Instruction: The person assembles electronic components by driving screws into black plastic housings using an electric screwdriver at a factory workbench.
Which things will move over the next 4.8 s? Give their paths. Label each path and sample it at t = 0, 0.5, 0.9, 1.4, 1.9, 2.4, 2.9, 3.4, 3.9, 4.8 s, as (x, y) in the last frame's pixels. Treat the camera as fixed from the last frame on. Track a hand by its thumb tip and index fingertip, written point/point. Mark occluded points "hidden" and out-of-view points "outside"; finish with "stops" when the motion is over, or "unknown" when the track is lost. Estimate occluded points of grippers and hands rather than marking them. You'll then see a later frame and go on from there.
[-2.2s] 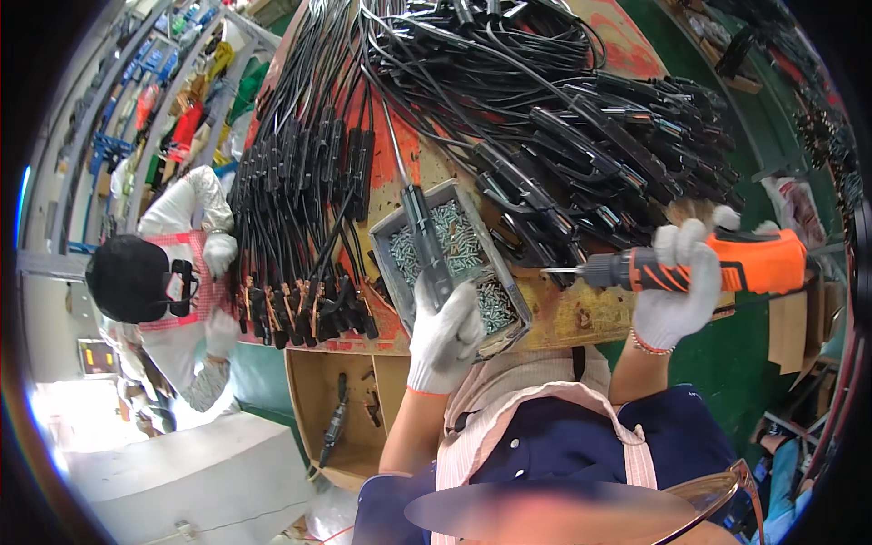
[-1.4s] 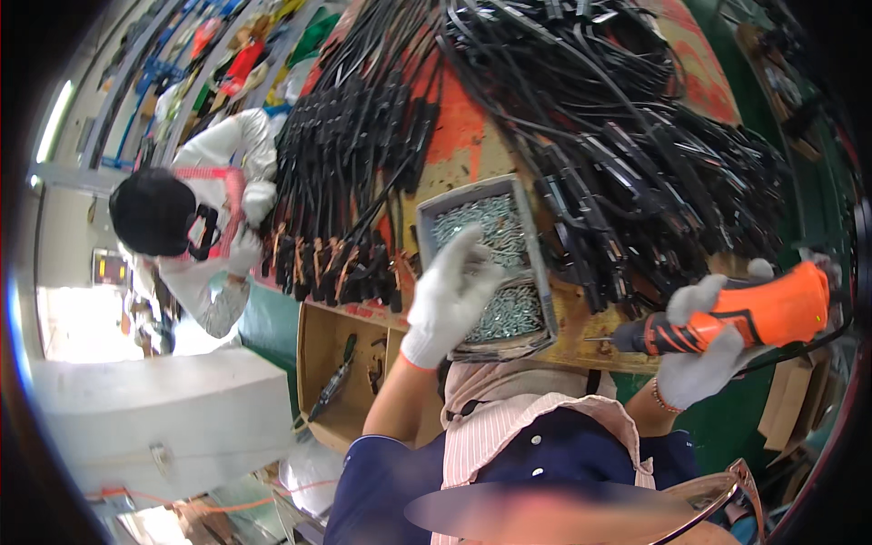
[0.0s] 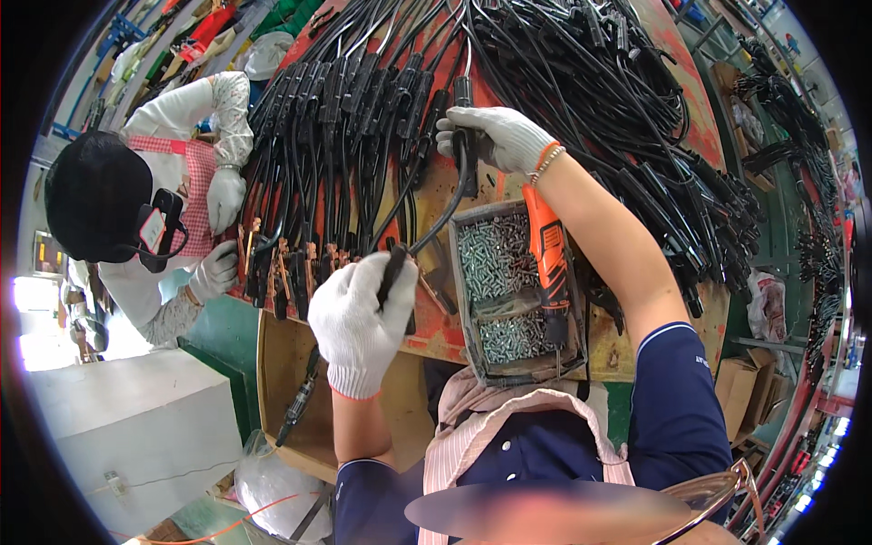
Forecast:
orange electric screwdriver: (548, 256) (548, 256) (548, 256) (548, 256) (548, 256) (547, 245) (613, 271) (696, 313) (675, 304) (682, 311)
black electrode holder with cable: (447, 211) (495, 222) (498, 237) (509, 222) (513, 226) (472, 274) (476, 273) stops
left hand: (409, 266)/(396, 265) (474, 253)/(457, 216) (470, 229)/(457, 190) (482, 231)/(469, 192) (497, 242)/(481, 202) (502, 310)/(491, 291) (465, 294)/(497, 280) (508, 317)/(502, 284) (514, 319)/(498, 292) (481, 291)/(492, 286)
right hand: (455, 111)/(448, 122) (477, 129)/(480, 150) (489, 151)/(490, 175) (505, 140)/(502, 161) (521, 151)/(507, 141) (539, 292)/(565, 235) (588, 291)/(601, 245) (714, 313)/(760, 254) (651, 300)/(680, 253) (700, 297)/(742, 262)

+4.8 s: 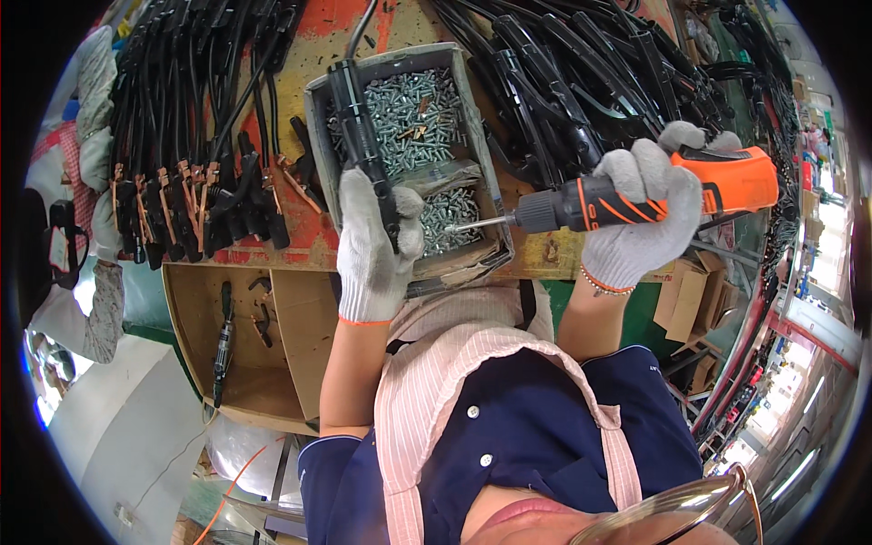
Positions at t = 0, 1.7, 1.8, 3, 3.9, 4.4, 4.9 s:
orange electric screwdriver: (654, 195) (633, 137) (619, 126) (592, 123) (608, 177) (520, 174) (511, 179)
black electrode holder with cable: (364, 153) (368, 139) (364, 144) (372, 142) (384, 137) (395, 138) (399, 140)
left hand: (362, 175)/(382, 168) (382, 182)/(406, 189) (392, 184)/(401, 186) (424, 188)/(400, 165) (431, 193)/(394, 160) (437, 191)/(401, 160) (441, 194)/(403, 159)
right hand: (682, 178)/(739, 144) (587, 157)/(728, 57) (564, 120)/(670, 33) (622, 84)/(644, 52) (584, 141)/(634, 39) (468, 132)/(578, 30) (480, 147)/(555, 61)

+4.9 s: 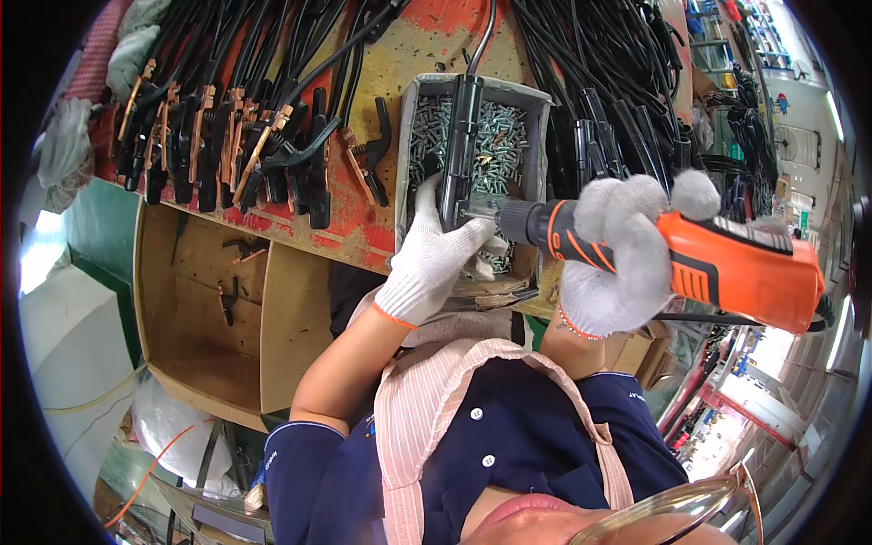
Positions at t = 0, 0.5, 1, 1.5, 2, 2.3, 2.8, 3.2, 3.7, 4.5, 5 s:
orange electric screwdriver: (674, 252) (727, 319) (709, 344) (576, 185) (550, 145) (550, 145) (550, 145) (550, 145) (550, 145) (580, 142) (682, 295)
black electrode holder with cable: (459, 161) (455, 167) (645, 159) hidden hidden hidden hidden hidden hidden hidden hidden
black electrode holder with cable: hidden (432, 39) (432, 39) (432, 39) (430, 46) (455, 54) (436, 46) (433, 52) (458, 66) (455, 148) (453, 150)
left hand: (491, 223)/(451, 179) (491, 226)/(467, 185) (655, 223)/(623, 169) (322, 147)/(304, 118) (387, 138)/(367, 114) (446, 162)/(432, 136) (397, 87)/(368, 40) (402, 28)/outside (432, 79)/(435, 42) (419, 177)/(443, 200) (458, 202)/(467, 218)
right hand: (620, 214)/(684, 184) (720, 309)/(734, 280) (719, 356)/(733, 344) (521, 204)/(586, 132) (522, 18)/outside outside outside outside outside (519, 179)/(549, 118) (687, 293)/(747, 261)

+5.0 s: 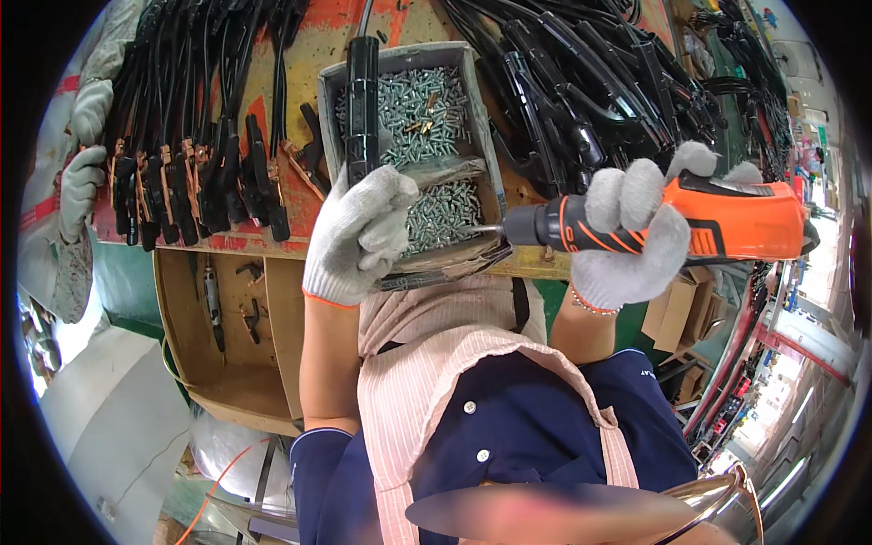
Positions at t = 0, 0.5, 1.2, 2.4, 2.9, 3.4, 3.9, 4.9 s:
orange electric screwdriver: (668, 223) (610, 197) (648, 194) (606, 209) (640, 173) (592, 103) (611, 115) (632, 124)
black electrode holder with cable: (361, 129) (365, 133) (388, 126) (396, 136) (392, 136) (341, 126) (350, 127) (391, 129)
left hand: (390, 178)/(407, 191) (389, 189)/(387, 143) (391, 155)/(399, 153) (331, 153)/(392, 144) (331, 159)/(392, 154) (356, 199)/(374, 146) (382, 203)/(377, 148) (435, 191)/(403, 159)
right hand: (673, 220)/(754, 164) (582, 186)/(667, 141) (674, 174)/(720, 148) (517, 229)/(633, 118) (640, 174)/(772, 137) (557, 92)/(607, 51) (601, 95)/(655, 62) (664, 96)/(665, 79)

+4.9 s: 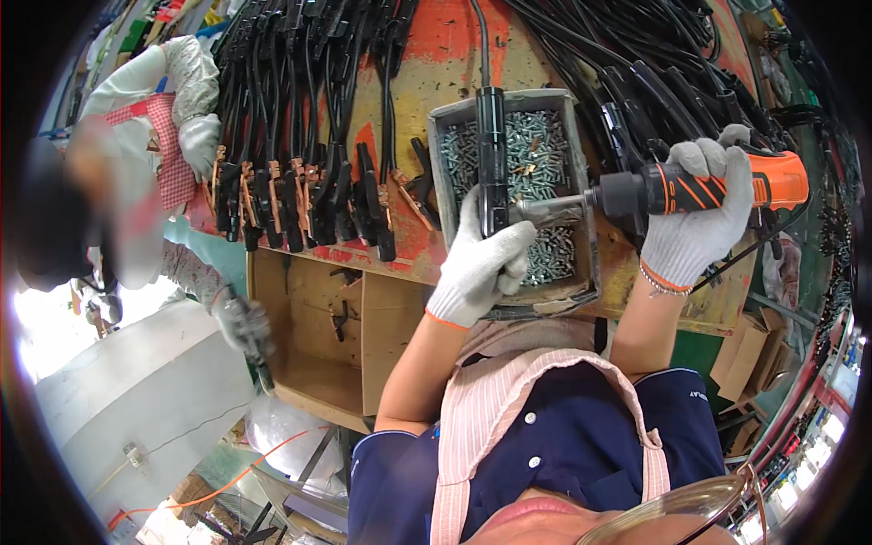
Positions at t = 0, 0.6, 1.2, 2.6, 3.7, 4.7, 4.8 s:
orange electric screwdriver: (708, 187) (693, 200) (710, 240) (769, 302) (604, 198) (548, 153) (546, 154)
left hand: (530, 231)/(503, 195) (528, 229)/(509, 201) (532, 226)/(505, 193) (510, 226)/(492, 193) (405, 201)/(392, 189) (391, 210)/(364, 211) (378, 212)/(360, 213)
right hand: (739, 156)/(741, 135) (702, 173)/(731, 138) (699, 216)/(751, 149) (753, 272)/(805, 246) (584, 241)/(619, 141) (550, 165)/(569, 120) (550, 166)/(569, 120)

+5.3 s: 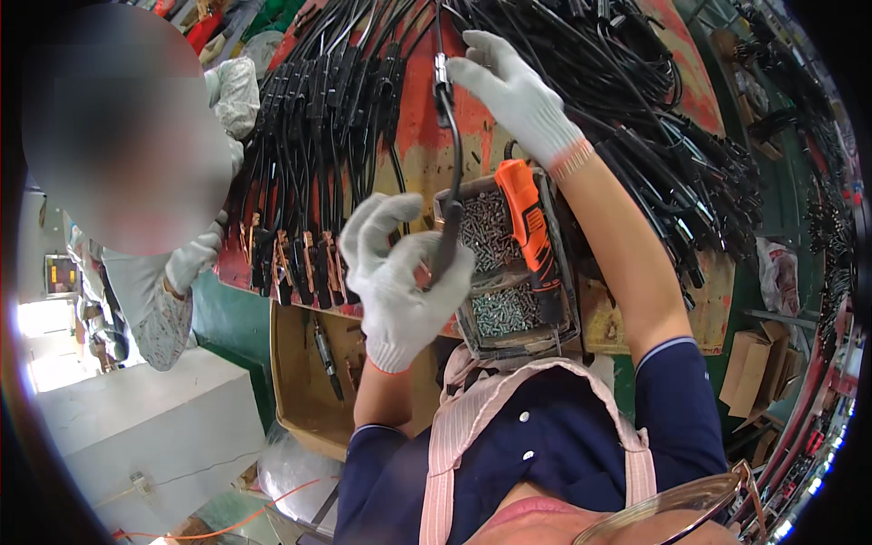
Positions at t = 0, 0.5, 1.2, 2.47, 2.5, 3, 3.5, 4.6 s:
black electrode holder with cable: (455, 170) (455, 167) (458, 164) (479, 164) (481, 164) (484, 161) (483, 166) (474, 159)
left hand: (457, 253)/(445, 243) (449, 279)/(435, 271) (422, 226)/(386, 182) (439, 153)/(435, 120) (440, 151)/(434, 118) (453, 151)/(444, 118) (448, 149)/(437, 109) (439, 151)/(420, 111)
right hand: (461, 76)/(483, 48) (435, 66)/(433, 73) (462, 61)/(439, 79) (478, 79)/(470, 101) (480, 80)/(471, 100) (469, 85)/(467, 94) (464, 86)/(461, 103) (465, 74)/(457, 85)

